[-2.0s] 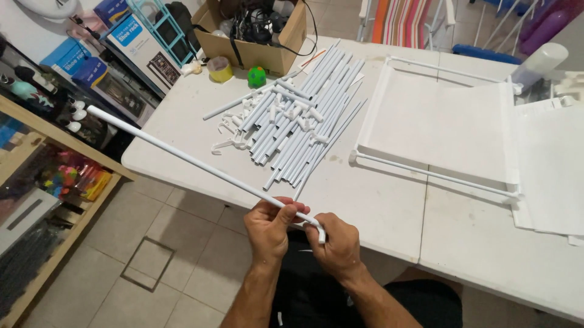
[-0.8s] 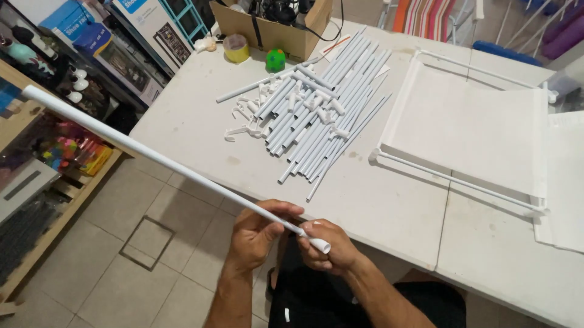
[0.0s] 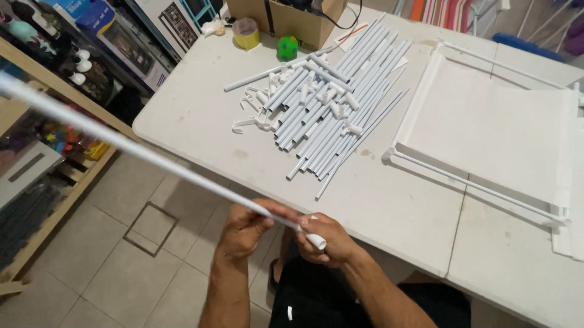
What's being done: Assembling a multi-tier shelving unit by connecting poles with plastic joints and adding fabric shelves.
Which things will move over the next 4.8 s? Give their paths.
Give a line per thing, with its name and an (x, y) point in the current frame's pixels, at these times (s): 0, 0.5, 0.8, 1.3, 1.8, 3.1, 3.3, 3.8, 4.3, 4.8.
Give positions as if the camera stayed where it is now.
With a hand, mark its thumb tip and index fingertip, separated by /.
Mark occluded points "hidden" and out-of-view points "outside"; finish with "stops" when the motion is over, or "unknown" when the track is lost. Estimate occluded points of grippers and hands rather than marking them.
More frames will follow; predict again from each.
long white pole: (164, 164) (151, 163) (156, 150) (238, 123) (236, 143) (299, 85) hidden hidden hidden hidden
white plastic pole joint: (313, 239) (286, 216) (300, 229) (313, 146) hidden hidden hidden hidden hidden hidden
white fabric shelf: (493, 132) (493, 132) (493, 132) (493, 132) (493, 132) (493, 132) (493, 132) (493, 132) (490, 131) (477, 148)
thin white shelf pole: (573, 153) (573, 153) (573, 153) (573, 153) (573, 153) (573, 153) (573, 153) (573, 153) (570, 161) (575, 197)
thin white shelf pole: (474, 187) (474, 187) (474, 187) (474, 187) (474, 187) (474, 187) (474, 187) (474, 187) (473, 188) (435, 231)
thin white shelf pole: (506, 66) (506, 66) (506, 66) (506, 66) (506, 66) (506, 66) (506, 66) (506, 66) (499, 70) (526, 53)
white plastic corner joint: (389, 156) (389, 156) (389, 156) (389, 156) (389, 156) (389, 156) (389, 156) (389, 156) (388, 149) (350, 182)
white plastic corner joint: (566, 222) (566, 222) (566, 222) (566, 222) (566, 222) (566, 222) (566, 222) (566, 222) (564, 226) (500, 268)
white plastic corner joint: (441, 45) (441, 45) (441, 45) (441, 45) (441, 45) (441, 45) (441, 45) (441, 45) (441, 50) (454, 12)
white plastic corner joint: (581, 98) (581, 98) (581, 98) (581, 98) (581, 98) (581, 98) (581, 98) (581, 98) (580, 99) outside
left hand: (275, 219)/(281, 213) (244, 189)/(241, 189) (257, 201)/(263, 195) (263, 196)/(259, 192) (260, 210)/(261, 205) (289, 101)/(283, 87) (284, 106)/(280, 93) (301, 104)/(297, 88) (403, 142)/(390, 134) (360, 164)/(363, 157)
right hand: (298, 219)/(299, 239) (272, 212)/(276, 211) (285, 211)/(285, 231) (315, 158)/(331, 137) (343, 125)/(344, 114) (459, 246)/(458, 243) (459, 244)/(461, 244) (461, 245)/(462, 246) (463, 245)/(465, 244) (552, 266)/(560, 262)

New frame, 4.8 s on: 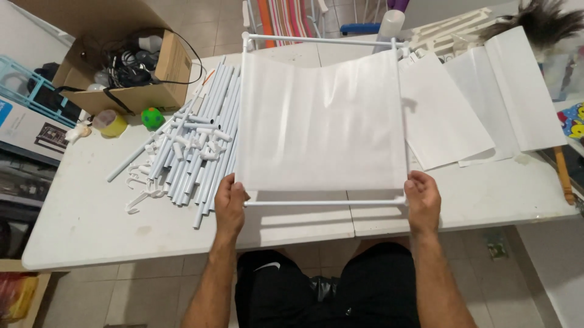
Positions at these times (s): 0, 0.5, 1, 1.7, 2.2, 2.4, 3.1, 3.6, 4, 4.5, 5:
white fabric shelf: (321, 123) (346, 217) hidden hidden hidden hidden (234, 292) (218, 275) (205, 285) (186, 323) (223, 225)
thin white shelf pole: (244, 118) (268, 165) (292, 218) (221, 298) (226, 277) (209, 274) (225, 235) (228, 240) (221, 250) (99, 274) (116, 173)
thin white shelf pole: (401, 123) (418, 272) hidden hidden hidden hidden hidden hidden hidden outside (337, 238)
thin white shelf pole: (324, 202) (274, 290) hidden hidden hidden (186, 276) (149, 281) (154, 275) (155, 279) outside (169, 298)
thin white shelf pole: (321, 40) (415, 150) hidden hidden hidden hidden (366, 279) (379, 288) (393, 289) (411, 292) (430, 294)
white plastic corner joint: (240, 200) (210, 249) (201, 262) (179, 290) (150, 265) (107, 272) (123, 243) (127, 233) (119, 235) (7, 319) (71, 276)
white plastic corner joint: (402, 200) (348, 317) hidden hidden hidden hidden hidden hidden hidden outside (275, 283)
white plastic corner joint: (246, 37) (332, 80) (367, 177) (355, 279) (362, 264) (382, 251) (342, 221) (351, 235) (360, 256) (480, 228) (430, 227)
white plastic corner joint: (399, 46) (486, 225) hidden hidden hidden hidden hidden hidden (371, 315) (394, 289) (417, 262)
left hand: (237, 183)/(241, 175) (209, 235)/(219, 224) (279, 241)/(266, 230) (323, 311)/(301, 303) (309, 303)/(296, 296) (315, 288)/(309, 268) (314, 224)/(303, 239) (316, 244)/(312, 251) (323, 267)/(321, 271) (198, 217)/(202, 218) (107, 115)/(134, 126)
right hand: (408, 181)/(416, 175) (461, 141)/(463, 127) (366, 212)/(350, 142) (332, 307)/(349, 281) (344, 289)/(356, 266) (364, 283)/(365, 262) (329, 222)/(332, 225) (343, 246)/(347, 240) (352, 274)/(364, 273) (471, 223)/(471, 228) (412, 237)/(422, 212)

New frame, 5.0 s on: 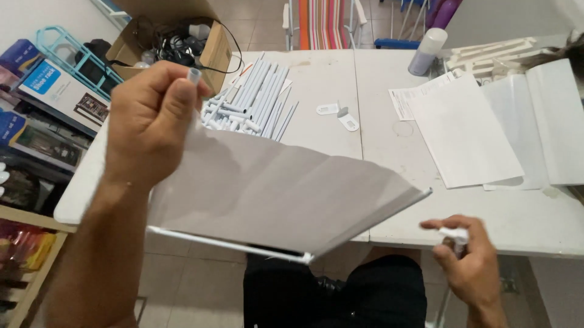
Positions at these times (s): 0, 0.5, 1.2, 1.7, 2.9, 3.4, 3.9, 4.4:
white fabric shelf: (278, 191) (328, 228) (409, 188) (454, 156) (462, 154) stops
thin white shelf pole: (178, 137) (260, 174) (387, 99) (267, 91) (329, 148) (327, 204) (308, 233) (453, 127)
thin white shelf pole: (372, 225) (332, 249) (427, 263) (351, 256) hidden (257, 257) (285, 264) (320, 298)
thin white shelf pole: (228, 244) (268, 232) (312, 213) (182, 208) (233, 215) (222, 240) (194, 287) (148, 299)
thin white shelf pole: (443, 305) hidden hidden (530, 252) (420, 147) (403, 148) stops
white plastic corner joint: (139, 215) (200, 185) (283, 139) (153, 111) (233, 144) (234, 185) hidden hidden
white plastic corner joint: (308, 259) (309, 257) (345, 280) (219, 285) hidden (212, 290) hidden hidden
white plastic corner joint: (454, 237) (389, 228) (512, 182) (562, 136) hidden (376, 198) stops
white plastic corner joint: (449, 265) (477, 242) (503, 269) (517, 284) (435, 103) (424, 102) stops
left hand: (191, 80)/(207, 95) (329, 166)/(333, 159) (314, 216)/(315, 206) (180, 204)/(200, 205) (234, 227)/(249, 229) (229, 237)/(219, 195) (210, 234)/(204, 249) (131, 235)/(129, 258)
right hand: (436, 244)/(447, 224) (379, 241)/(381, 223) (473, 194)/(489, 181) (527, 141)/(547, 134) (385, 211)/(381, 209) (406, 212)/(422, 235) (385, 234)/(415, 236) (433, 166)/(427, 178)

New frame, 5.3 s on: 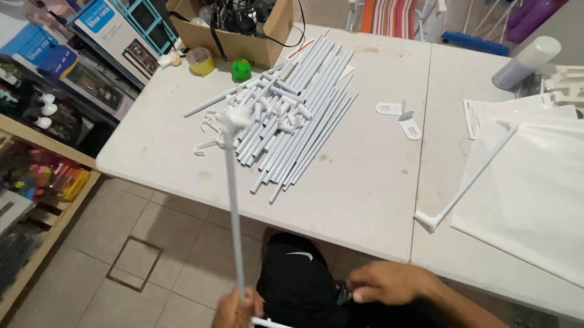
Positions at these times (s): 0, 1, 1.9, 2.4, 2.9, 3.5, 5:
thin white shelf pole: (274, 324) (320, 270) (426, 166) (325, 148) stops
thin white shelf pole: (235, 214) (236, 103) (81, 159) (298, 199) (308, 250) (253, 255) (231, 286)
white plastic corner joint: (234, 121) hidden hidden (342, 111) (401, 244) (352, 237) (314, 246)
white plastic corner joint: hidden (232, 240) (163, 242) (190, 248) (216, 253) (153, 284) outside
left hand: (249, 299)/(257, 308) (227, 219)/(235, 229) (141, 220)/(156, 235) (274, 264)/(264, 277) (302, 257)/(294, 258) (295, 248)/(281, 257) (267, 267)/(262, 272)
right hand: (354, 294)/(356, 292) (378, 287)/(402, 295) (414, 216)/(407, 220) (344, 175)/(333, 173) (392, 242)/(388, 248) (370, 242)/(370, 216) (315, 200)/(314, 206)

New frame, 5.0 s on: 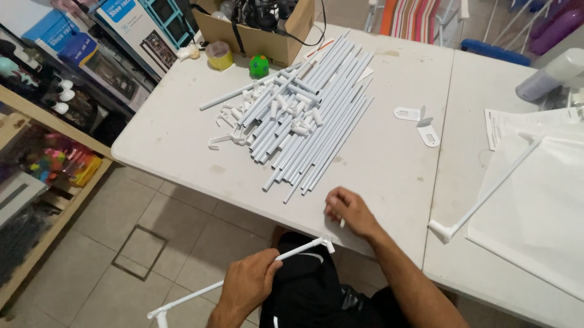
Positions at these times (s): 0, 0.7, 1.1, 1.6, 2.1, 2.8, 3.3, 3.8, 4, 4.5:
thin white shelf pole: (242, 277) (260, 234) (230, 218) (357, 246) (348, 242) (267, 238) (268, 248) (260, 240) (255, 251) (240, 245)
white plastic corner joint: (326, 243) (352, 215) (368, 198) (301, 178) stops
white plastic corner joint: (159, 315) (148, 203) (111, 169) (392, 175) (382, 212) (378, 255) (376, 261) (374, 267) (367, 264) (351, 255)
left hand: (278, 260)/(273, 265) (293, 239)/(285, 237) (279, 241)/(278, 240) outside (354, 253)/(354, 234) (338, 256)/(338, 252) (341, 276)/(320, 272) (331, 261)/(315, 263) (323, 268)/(303, 268) (304, 252)/(288, 257)
right hand: (331, 197)/(328, 203) (372, 255)/(380, 256) (371, 196)/(383, 183) (394, 201)/(386, 156) (376, 213)/(372, 220) (365, 269)/(373, 264) (370, 288)/(378, 288) (362, 277)/(368, 274) (360, 276)/(360, 273) (341, 263)/(343, 255)

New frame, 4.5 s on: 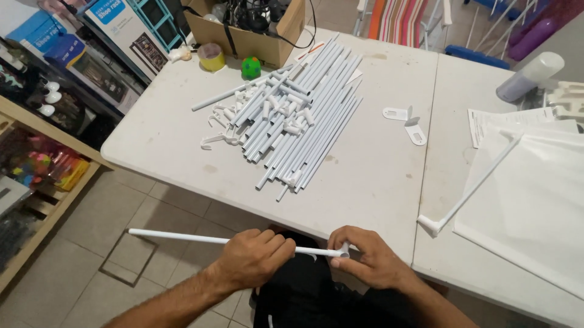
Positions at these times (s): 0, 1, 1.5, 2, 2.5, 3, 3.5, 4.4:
thin white shelf pole: (233, 241) (267, 243) (330, 190) (316, 130) hidden hidden hidden hidden
thin white shelf pole: (477, 182) (477, 182) (477, 182) (477, 182) (479, 180) (477, 168) (314, 218) (266, 220)
white plastic corner joint: (342, 251) (325, 172) stops
white plastic corner joint: (430, 226) (430, 226) (430, 226) (430, 226) (429, 221) (444, 224) (423, 298) (385, 230)
white plastic corner joint: (513, 136) (513, 136) (513, 136) (513, 136) (518, 135) (507, 101) (217, 169) (161, 166)
left hand: (296, 248)/(280, 253) (305, 273)/(304, 275) (339, 235)/(339, 227) (289, 164)/(291, 147) (307, 166)/(308, 155) (339, 237)/(343, 232) (390, 253)/(390, 253) (314, 250)/(307, 248)
right hand: (332, 258)/(334, 250) (329, 259)/(322, 252) (337, 255)/(330, 245) (362, 239)/(362, 236) (411, 228)/(423, 225) (450, 213)/(468, 215) (411, 276)/(410, 271) (396, 218)/(404, 205)

